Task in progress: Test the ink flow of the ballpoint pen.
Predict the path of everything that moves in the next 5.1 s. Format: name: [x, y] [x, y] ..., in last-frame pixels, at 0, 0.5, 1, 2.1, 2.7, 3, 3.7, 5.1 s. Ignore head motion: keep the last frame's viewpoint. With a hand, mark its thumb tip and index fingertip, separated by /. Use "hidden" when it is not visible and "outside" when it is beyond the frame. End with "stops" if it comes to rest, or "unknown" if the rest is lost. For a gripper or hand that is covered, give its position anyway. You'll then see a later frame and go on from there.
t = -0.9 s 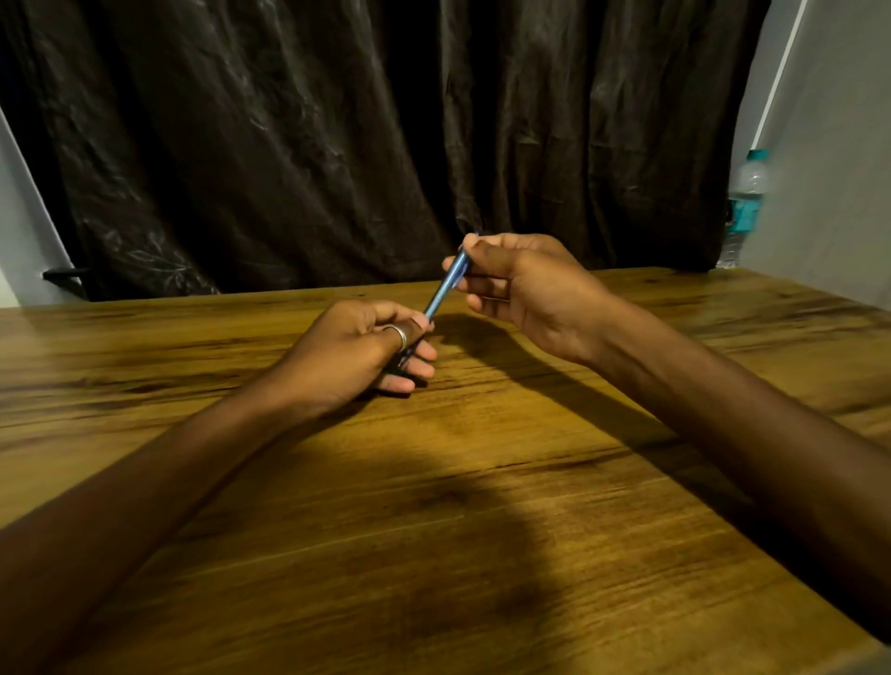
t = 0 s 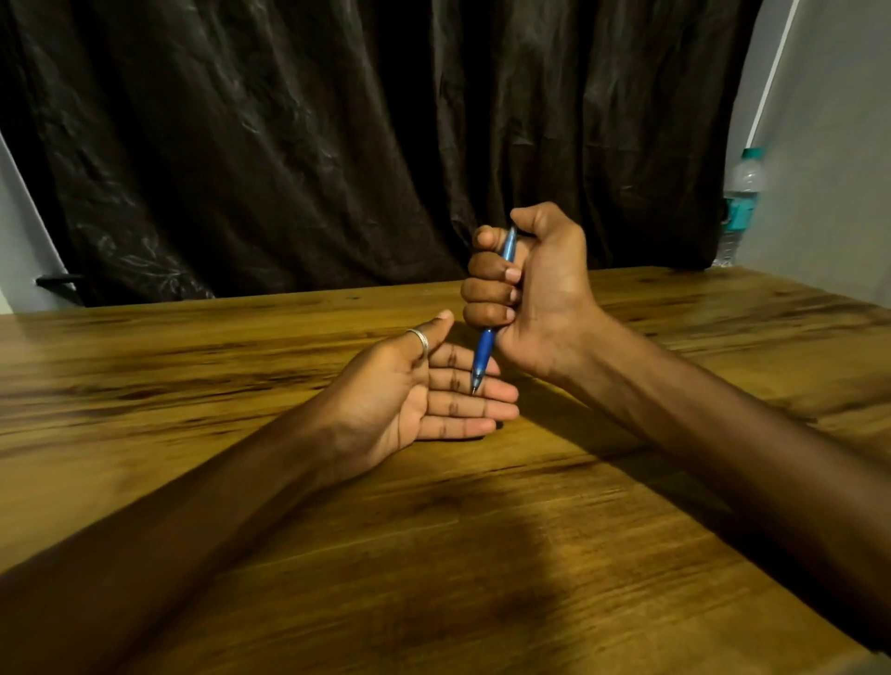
blue ballpoint pen: [493, 309] [496, 314] [496, 316] [493, 318] [493, 319] [496, 319] [511, 312] [507, 311]
left hand: [446, 314]/[498, 374] [443, 300]/[506, 376] [445, 302]/[507, 379] [448, 304]/[507, 380] [451, 306]/[508, 381] [458, 308]/[511, 382] [499, 453]/[511, 360] [503, 413]/[502, 381]

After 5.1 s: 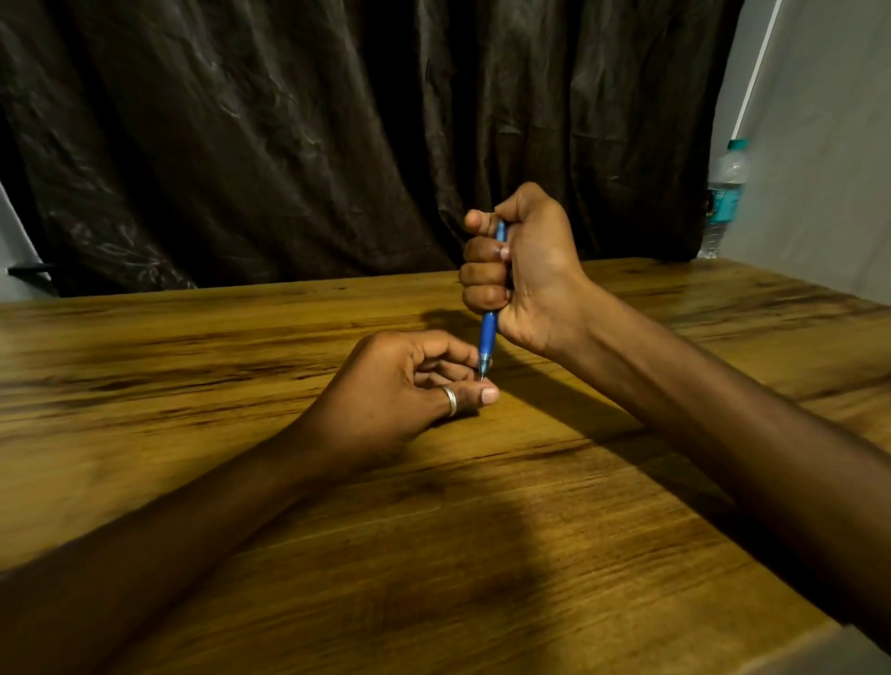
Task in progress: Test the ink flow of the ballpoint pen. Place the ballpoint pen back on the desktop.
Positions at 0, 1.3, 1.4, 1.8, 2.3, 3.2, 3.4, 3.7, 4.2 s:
blue ballpoint pen: [493, 299] [420, 275] [420, 275] [436, 313] [450, 357] [443, 369] stops
teal pen cap: [358, 367] [358, 367] [358, 367] [358, 367] [395, 371] [399, 378] stops
left hand: [488, 401]/[488, 370] [426, 321]/[421, 339] [428, 309]/[421, 343] [363, 329]/[370, 333] [411, 365]/[408, 359] [416, 370]/[409, 353] [419, 370]/[410, 351] [423, 370]/[412, 349] [421, 363]/[410, 345]
right hand: [499, 217]/[477, 227] [423, 261]/[416, 262] [425, 260]/[418, 262] [430, 298]/[435, 309] [435, 338]/[448, 346] [418, 364]/[441, 367] [415, 361]/[436, 370] [412, 355]/[429, 370] [409, 336]/[434, 365]

